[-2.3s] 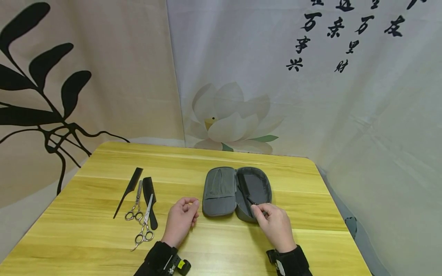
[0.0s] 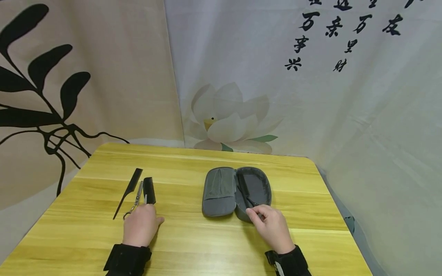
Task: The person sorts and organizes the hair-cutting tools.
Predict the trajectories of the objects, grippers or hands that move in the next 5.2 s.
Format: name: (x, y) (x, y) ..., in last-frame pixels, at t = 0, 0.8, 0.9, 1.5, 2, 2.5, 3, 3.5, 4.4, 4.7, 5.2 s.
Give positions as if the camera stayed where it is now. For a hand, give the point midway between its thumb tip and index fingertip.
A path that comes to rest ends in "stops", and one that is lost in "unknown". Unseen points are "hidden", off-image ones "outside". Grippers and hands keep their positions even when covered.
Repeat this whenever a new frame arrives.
wide black handled comb: (150, 197) (168, 200) (172, 201) (179, 209) (178, 207) (179, 188) (201, 183) (207, 189) (213, 197) (210, 198) (206, 195)
left hand: (157, 219) (161, 216) (162, 217) (165, 220) (164, 221) (172, 205) (205, 201) (216, 208) (222, 216) (221, 214) (219, 213)
right hand: (245, 213) (245, 213) (245, 213) (244, 214) (245, 214) (245, 213) (245, 213) (241, 216) (229, 225) (229, 222) (225, 219)

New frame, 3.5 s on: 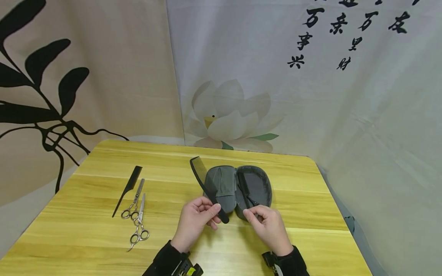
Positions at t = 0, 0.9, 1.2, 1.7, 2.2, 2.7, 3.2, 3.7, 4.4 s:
wide black handled comb: (208, 189) (214, 197) (211, 198) (208, 195) (215, 192) (218, 190) (221, 190) (222, 190) (237, 184)
left hand: (216, 207) (222, 215) (221, 213) (219, 212) (214, 207) (196, 195) (198, 198) (207, 207) (207, 208)
right hand: (241, 215) (229, 224) (229, 221) (225, 218) (228, 218) (230, 216) (231, 215) (231, 214) (244, 205)

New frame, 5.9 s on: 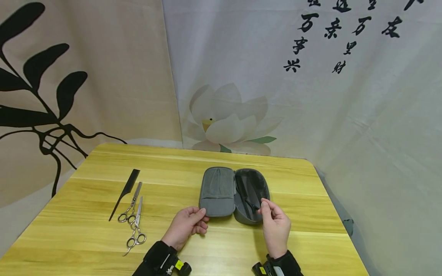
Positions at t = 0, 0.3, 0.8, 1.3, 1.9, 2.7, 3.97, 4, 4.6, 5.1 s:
left hand: (204, 212) (204, 212) (204, 212) (204, 212) (204, 212) (205, 212) (200, 209) (200, 209) (201, 209) (193, 203)
right hand: (260, 200) (259, 202) (254, 202) (249, 210) (246, 214) stops

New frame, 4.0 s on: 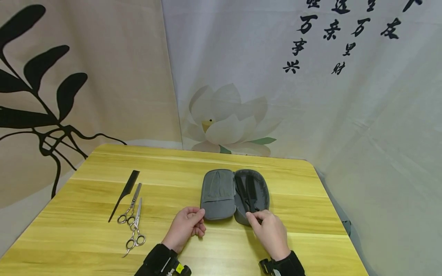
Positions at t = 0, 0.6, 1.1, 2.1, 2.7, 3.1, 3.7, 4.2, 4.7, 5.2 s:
black rat-tail comb: (125, 192) (125, 192) (125, 192) (125, 192) (124, 192) (124, 192) (122, 188) (161, 169) (186, 179) (209, 204)
left hand: (200, 210) (200, 210) (192, 204) (113, 210) (108, 211) (108, 209) (112, 201) (160, 187) (191, 198) (220, 218)
right hand: (245, 217) (245, 217) (245, 216) (249, 211) (248, 212) (248, 212) (248, 212) (245, 213) (242, 214) (231, 224)

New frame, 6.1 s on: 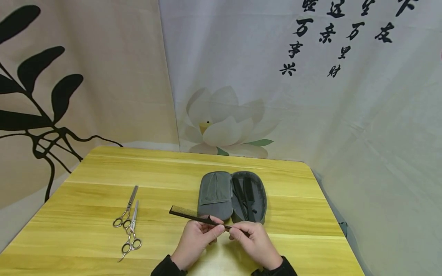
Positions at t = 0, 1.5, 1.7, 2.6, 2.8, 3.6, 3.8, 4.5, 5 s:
black rat-tail comb: (201, 220) (229, 199) (231, 196) (247, 187) (261, 190) (255, 193) (253, 198) stops
left hand: (220, 225) (197, 209) (197, 212) stops
right hand: (227, 231) (240, 215) (241, 214) (248, 208) (248, 211) (254, 212) (253, 216) (253, 215) (241, 221)

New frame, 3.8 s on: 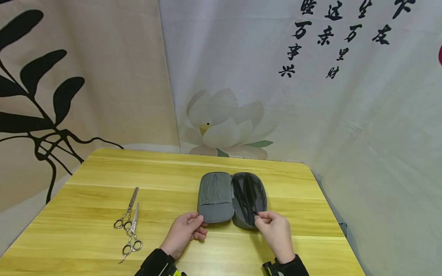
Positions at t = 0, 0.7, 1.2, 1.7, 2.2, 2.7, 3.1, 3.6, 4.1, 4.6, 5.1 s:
right hand: (253, 217) (253, 216) (241, 222) (240, 223) (241, 224) stops

